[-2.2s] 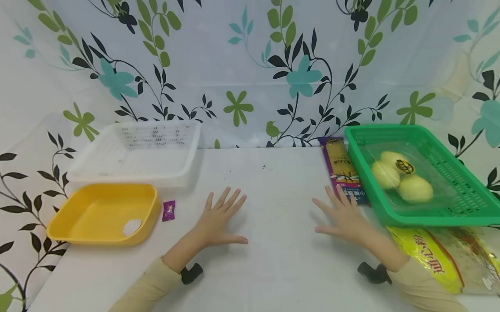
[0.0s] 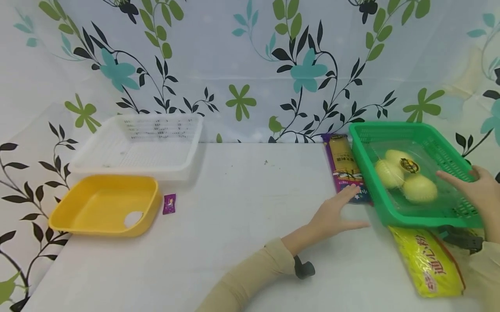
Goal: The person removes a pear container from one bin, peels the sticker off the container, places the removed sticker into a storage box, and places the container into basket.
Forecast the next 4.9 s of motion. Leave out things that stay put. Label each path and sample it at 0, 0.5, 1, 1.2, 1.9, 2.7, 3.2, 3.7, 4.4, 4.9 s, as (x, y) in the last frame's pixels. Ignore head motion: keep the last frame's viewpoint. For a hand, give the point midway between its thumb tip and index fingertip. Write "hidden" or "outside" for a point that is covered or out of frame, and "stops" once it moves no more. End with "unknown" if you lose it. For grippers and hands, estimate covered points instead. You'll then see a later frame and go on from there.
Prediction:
clear plastic container of pears: (410, 175) (410, 175) (410, 175) (410, 175) (410, 175) (410, 173) (411, 167) (417, 166) (425, 157) (394, 163)
black and yellow sticker: (409, 165) (409, 165) (409, 165) (409, 165) (410, 164) (410, 161) (409, 155) (414, 154) (426, 144) (394, 150)
left hand: (358, 205) (377, 196) (393, 202) (391, 201) (391, 203) (392, 204) (392, 204) (393, 204) (387, 201) (341, 168)
right hand: (454, 173) (450, 183) (435, 185) (437, 187) (442, 191) (437, 190) (449, 178) (455, 178) (464, 170) unknown

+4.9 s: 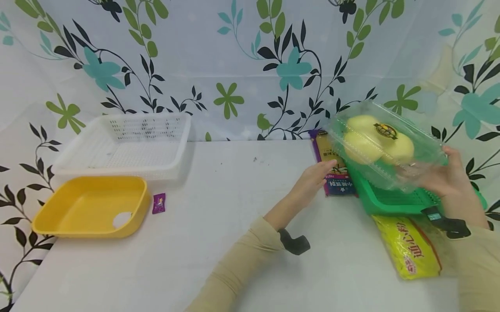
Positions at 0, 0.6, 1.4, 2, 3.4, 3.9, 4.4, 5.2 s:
clear plastic container of pears: (374, 156) (332, 165) (290, 180) (261, 203) (259, 215) stops
black and yellow sticker: (375, 144) (333, 152) (293, 173) (265, 195) (256, 208) (256, 208) (254, 207) (255, 204)
left hand: (325, 162) (270, 155) (248, 181) (223, 209) (212, 223) stops

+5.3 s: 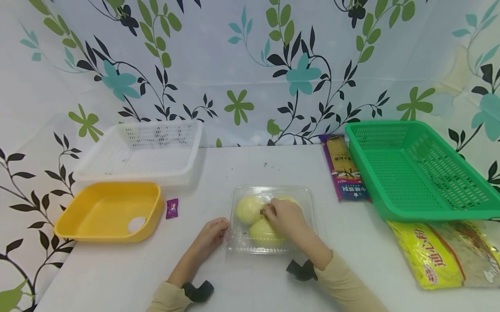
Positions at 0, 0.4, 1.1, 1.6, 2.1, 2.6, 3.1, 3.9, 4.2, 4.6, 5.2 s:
black and yellow sticker: (265, 210) (266, 209) (268, 207) (270, 207) (273, 207) (274, 206) (280, 205) (283, 203) (284, 202) (287, 200) (272, 197)
right hand: (263, 213) (264, 214) (267, 212) (269, 211) (270, 206) (275, 204) (282, 202) (285, 199) (287, 196) (289, 193) (274, 192)

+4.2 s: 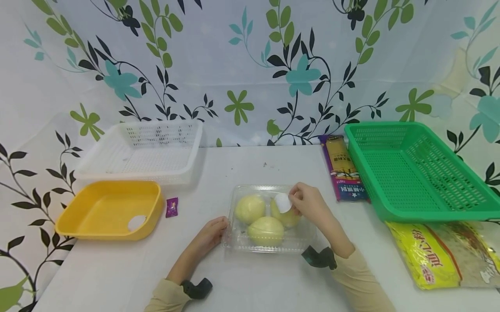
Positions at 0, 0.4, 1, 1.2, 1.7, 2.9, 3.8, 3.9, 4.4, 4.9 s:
black and yellow sticker: (283, 202) (286, 199) (270, 197) (262, 192) (239, 181) (200, 181) (174, 177) (171, 177) (152, 187) (142, 198)
left hand: (225, 224) (225, 225) (223, 224) (223, 223) (215, 220) (152, 204) (100, 222) (100, 223) (96, 228) (95, 229)
right hand: (286, 196) (288, 193) (272, 191) (267, 185) (245, 175) (205, 175) (178, 175) (174, 175) (153, 187) (144, 200)

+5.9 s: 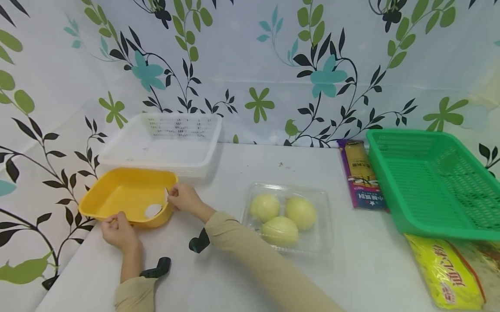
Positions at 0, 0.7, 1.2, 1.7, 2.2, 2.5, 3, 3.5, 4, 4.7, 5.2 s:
black and yellow sticker: (167, 194) (160, 208) stops
left hand: (116, 213) (116, 211) (151, 190) (206, 190) (233, 191) (242, 198) (244, 202) (244, 204) (243, 210) (240, 205) (239, 203)
right hand: (167, 198) (169, 191) (198, 187) (256, 203) (312, 200) (327, 205) (328, 206) (326, 207) (324, 213) (323, 210) (321, 210)

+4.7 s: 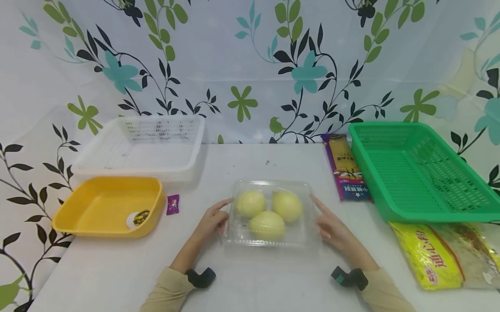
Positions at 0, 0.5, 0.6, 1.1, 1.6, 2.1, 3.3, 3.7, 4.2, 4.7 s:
clear plastic container of pears: (271, 213) (270, 211) (269, 211) (267, 210) (261, 204) (253, 195) (222, 162) (206, 158) (190, 154) (179, 151)
left hand: (226, 207) (226, 205) (226, 206) (224, 204) (216, 194) (209, 186) (167, 168) (152, 167) (140, 171) (143, 171)
right hand: (310, 206) (308, 207) (308, 210) (307, 215) (301, 212) (293, 209) (257, 174) (242, 168) (226, 160) (215, 157)

